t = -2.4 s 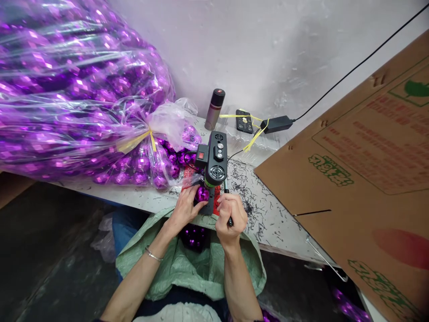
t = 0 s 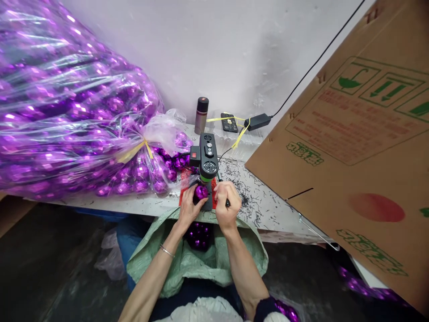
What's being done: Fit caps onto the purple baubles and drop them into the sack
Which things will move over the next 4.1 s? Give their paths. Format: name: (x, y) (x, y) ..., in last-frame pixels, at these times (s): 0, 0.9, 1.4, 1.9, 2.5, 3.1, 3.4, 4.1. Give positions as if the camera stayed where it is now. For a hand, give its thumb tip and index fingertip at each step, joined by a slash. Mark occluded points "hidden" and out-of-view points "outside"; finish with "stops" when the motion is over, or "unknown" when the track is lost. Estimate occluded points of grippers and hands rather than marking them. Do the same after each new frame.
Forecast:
black press lever handle: (227, 198) (222, 203) (224, 202) (223, 203) stops
shiny purple bauble: hidden hidden (187, 193) (201, 191) stops
right hand: (221, 188)/(214, 198) (217, 196)/(211, 205) (219, 193)/(213, 205) (218, 195)/(211, 204) (217, 201)/(210, 206) (218, 202)/(210, 207) (217, 204)/(210, 208) (219, 197)/(211, 204)

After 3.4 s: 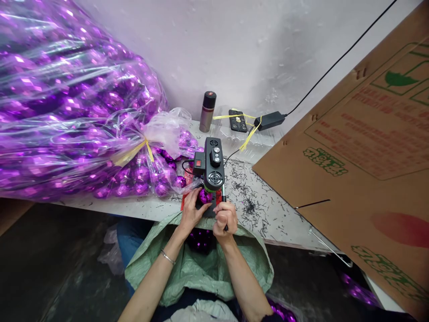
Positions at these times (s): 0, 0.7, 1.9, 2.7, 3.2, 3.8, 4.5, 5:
black press lever handle: (225, 220) (228, 219) (228, 219) (229, 217) (236, 210) (234, 214) stops
shiny purple bauble: hidden hidden (179, 200) (189, 204) (192, 197) (201, 195) (205, 197) (205, 196)
left hand: (208, 202)/(201, 188) (207, 201)/(201, 188) (186, 197)/(175, 185) (185, 199)/(189, 196) (192, 194)/(190, 188) (207, 199)/(200, 186) (210, 201)/(205, 186) (211, 201)/(204, 187)
right hand: (222, 216)/(214, 219) (225, 209)/(216, 217) (224, 209)/(217, 219) (224, 207)/(217, 217) (228, 197)/(221, 210) (227, 201)/(221, 214) (227, 203)/(220, 214) (226, 206)/(219, 216)

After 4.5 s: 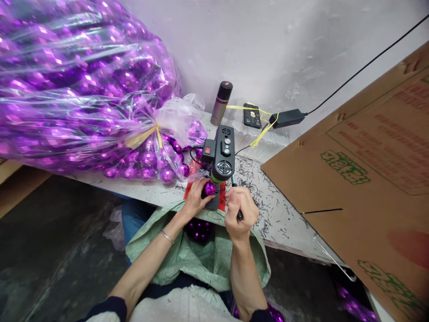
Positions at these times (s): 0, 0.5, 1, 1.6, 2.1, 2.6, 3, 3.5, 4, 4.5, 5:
black press lever handle: (239, 208) (237, 210) (230, 213) (229, 213) (228, 213) (242, 207) (236, 210) (234, 210) (235, 211) (236, 211) (243, 204)
shiny purple bauble: (210, 188) (211, 188) (211, 187) (211, 187) (210, 188) (208, 191) (197, 232) hidden hidden hidden hidden
shiny purple bauble: hidden hidden hidden hidden hidden hidden hidden (184, 165) (191, 190) (192, 186) (200, 185)
left hand: (214, 194)/(210, 179) (215, 194)/(209, 179) (213, 193)/(209, 179) (213, 194)/(208, 180) (213, 193)/(209, 180) (213, 198)/(207, 184) (190, 174)/(195, 169) (193, 165)/(186, 160) (183, 182)/(191, 180) (186, 182)/(194, 182) (202, 187)/(197, 176)
right hand: (233, 195)/(225, 206) (232, 199)/(223, 208) (227, 206)/(218, 208) (226, 208)/(217, 210) (226, 208)/(217, 211) (236, 195)/(226, 206) (232, 199)/(222, 210) (230, 200)/(222, 210) (231, 199)/(222, 210) (231, 199)/(222, 209) (237, 190)/(227, 203)

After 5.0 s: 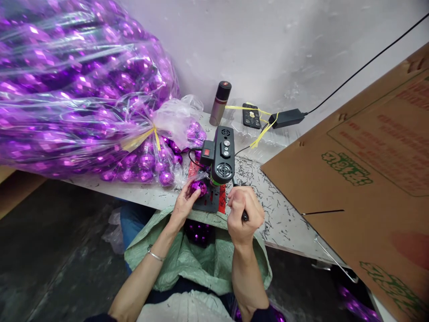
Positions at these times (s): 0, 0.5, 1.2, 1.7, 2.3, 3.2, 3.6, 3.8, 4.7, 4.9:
black press lever handle: (243, 209) (241, 212) (229, 217) (229, 217) (226, 218) (232, 216) stops
shiny purple bauble: (198, 188) (209, 190) (209, 190) (210, 191) (210, 192) hidden hidden hidden hidden hidden
shiny purple bauble: hidden hidden hidden hidden hidden hidden (182, 161) (176, 167) (209, 191) (209, 191)
left hand: (200, 190)/(196, 178) (211, 196)/(206, 182) (214, 198)/(208, 183) (215, 198)/(208, 183) (214, 198)/(208, 183) (180, 165)/(185, 158) (185, 166)/(181, 151) (175, 168)/(174, 159) (212, 196)/(206, 183) (212, 196)/(206, 182)
right hand: (236, 194)/(227, 208) (234, 198)/(225, 210) (227, 211)/(218, 215) (226, 211)/(217, 215) (225, 212)/(216, 217) (229, 206)/(220, 216) stops

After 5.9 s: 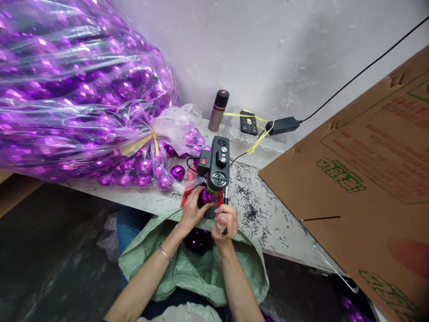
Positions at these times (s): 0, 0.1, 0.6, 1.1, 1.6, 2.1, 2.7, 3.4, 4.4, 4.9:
black press lever handle: (225, 223) (225, 222) (223, 223) (231, 221) (229, 222) (239, 215) (239, 217) (235, 220) (226, 222) (224, 223)
shiny purple bauble: (208, 196) (208, 196) (208, 196) (205, 230) hidden hidden hidden hidden hidden hidden
shiny purple bauble: (178, 173) (178, 173) (178, 173) (178, 173) (179, 167) (194, 194) (207, 194) stops
left hand: (211, 202)/(205, 187) (211, 202)/(205, 187) (211, 201)/(205, 187) (200, 218)/(194, 196) (178, 175)/(185, 164) (199, 200)/(192, 186) (210, 202)/(203, 185) stops
right hand: (223, 218)/(214, 221) (223, 218)/(214, 221) (223, 217)/(214, 222) (227, 209)/(217, 219) (227, 211)/(216, 220) (234, 199)/(225, 214) (233, 202)/(224, 215) (230, 207)/(221, 217) (224, 219)/(215, 221) (222, 219)/(214, 222)

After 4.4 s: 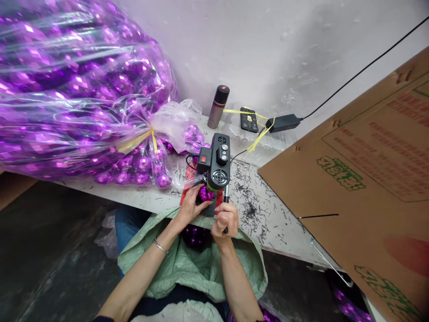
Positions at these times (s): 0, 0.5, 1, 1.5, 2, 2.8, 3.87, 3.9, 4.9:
black press lever handle: (226, 221) (224, 222) (238, 215) (230, 219) (229, 220) (237, 215) (234, 219) stops
shiny purple bauble: (206, 193) (206, 193) (202, 207) hidden hidden hidden hidden hidden hidden
shiny purple bauble: hidden hidden hidden hidden hidden (190, 191) (201, 190) stops
left hand: (209, 201)/(204, 185) (209, 200)/(205, 185) (205, 217)/(199, 197) (178, 169)/(186, 162) unknown
right hand: (224, 218)/(215, 220) (222, 218)/(213, 221) (235, 201)/(224, 215) (228, 208)/(218, 219) (228, 209)/(217, 220) (232, 202)/(222, 216) (230, 206)/(219, 216) stops

